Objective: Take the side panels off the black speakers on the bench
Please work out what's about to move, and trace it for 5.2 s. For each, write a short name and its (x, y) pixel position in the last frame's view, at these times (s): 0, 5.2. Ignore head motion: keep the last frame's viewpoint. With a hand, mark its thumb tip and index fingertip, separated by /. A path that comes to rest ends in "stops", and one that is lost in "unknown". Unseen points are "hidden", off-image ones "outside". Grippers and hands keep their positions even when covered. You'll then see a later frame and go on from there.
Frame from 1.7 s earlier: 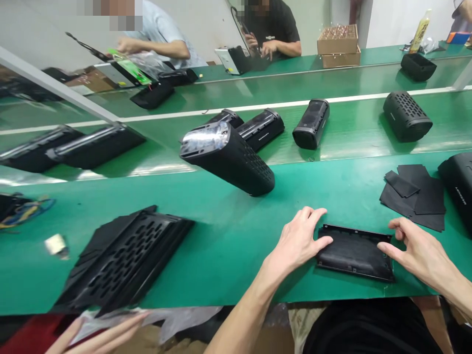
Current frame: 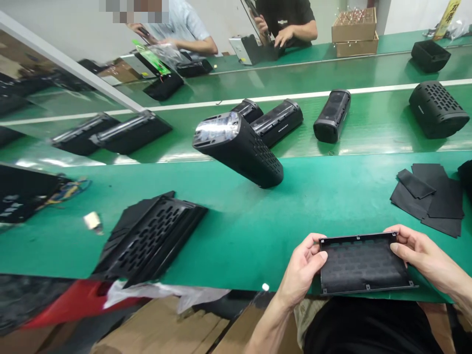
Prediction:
black perforated side panel: (363, 264) (314, 271)
left hand: (329, 252)/(326, 243) (269, 261)/(326, 209)

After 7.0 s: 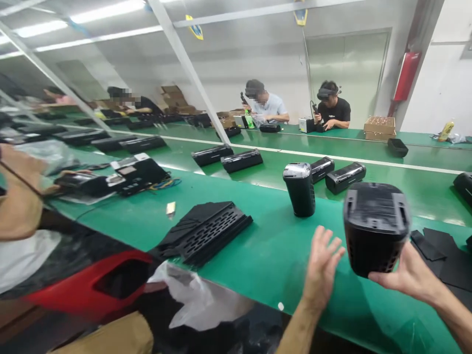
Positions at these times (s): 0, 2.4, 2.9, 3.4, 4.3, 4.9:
black speaker: (375, 228) (401, 178) (417, 180) stops
black perforated side panel: (218, 234) (218, 234) (266, 250) (325, 268) (356, 296) (356, 296)
black mesh fabric sheet: hidden hidden (429, 251) (425, 243) outside (369, 254)
left hand: (326, 249)/(326, 224) (206, 241)/(210, 245) unknown
right hand: (365, 270)/(368, 220) (418, 177)/(408, 182) (420, 235)/(428, 241) (427, 251)/(429, 260) outside (390, 251)/(382, 256)

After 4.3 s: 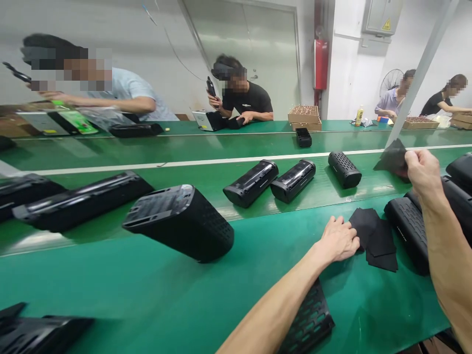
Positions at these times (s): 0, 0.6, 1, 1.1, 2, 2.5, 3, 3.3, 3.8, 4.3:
black perforated side panel: (310, 320) (310, 320) (302, 336) (301, 336) (306, 329) (308, 331) (307, 335) (309, 333) stops
black mesh fabric sheet: (393, 159) (305, 283) (299, 323) (297, 325) (298, 336) stops
left hand: (356, 236)/(351, 239) (297, 304)/(291, 302) (268, 337)/(265, 338) (261, 331)/(256, 329) (262, 342)/(260, 329) (266, 353)/(264, 330) (257, 336)/(263, 328) (259, 344)/(265, 326) outside/(267, 323) (259, 352)/(266, 322)
right hand: (400, 158)/(397, 165) (326, 269)/(321, 273) (321, 316)/(342, 316) (324, 310)/(342, 309) (318, 302)/(322, 291) (319, 292)/(326, 295) (321, 291)/(328, 295) (320, 291)/(328, 294) (321, 289)/(331, 293) (321, 292)/(329, 294)

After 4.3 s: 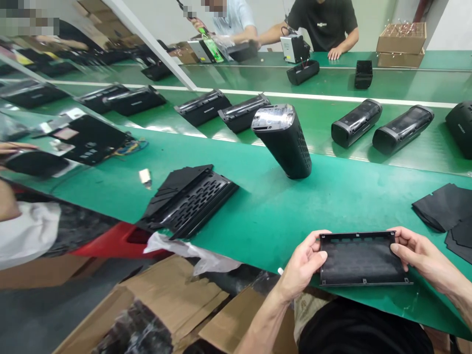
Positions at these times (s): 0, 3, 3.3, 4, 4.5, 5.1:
black perforated side panel: (362, 259) (318, 299) (318, 309) (328, 266) (355, 280) (322, 241)
black speaker: hidden hidden (335, 248) (341, 224) (361, 240) (359, 217)
left hand: (328, 251)/(330, 234) (310, 284)/(347, 229) (303, 292)/(333, 215) (303, 247)/(322, 197) (304, 260)/(300, 189) (307, 245)/(322, 198)

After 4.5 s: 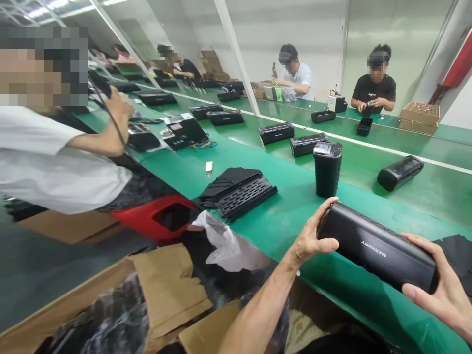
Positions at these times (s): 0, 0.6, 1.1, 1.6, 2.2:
black perforated side panel: (372, 269) (349, 235) (374, 264) (374, 271) (373, 266)
black speaker: (378, 247) (377, 228) (377, 245) stops
left hand: (336, 246)/(336, 199) (340, 236)/(348, 211) (344, 250)/(337, 216) (343, 255)/(337, 218) (344, 254)/(336, 214)
right hand: (402, 278)/(408, 241) (391, 255)/(394, 206) (413, 274)/(414, 226) (415, 280)/(411, 231) (410, 259)/(405, 232)

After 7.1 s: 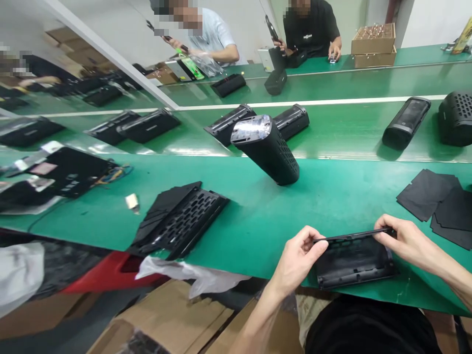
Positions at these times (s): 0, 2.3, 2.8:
black mesh fabric sheet: (354, 258) (359, 267) (357, 266)
left hand: (329, 240)/(320, 246) (323, 270)/(323, 234) (323, 264)/(324, 235)
right hand: (373, 233)/(378, 239) (384, 245)/(387, 248) (384, 240)/(387, 247)

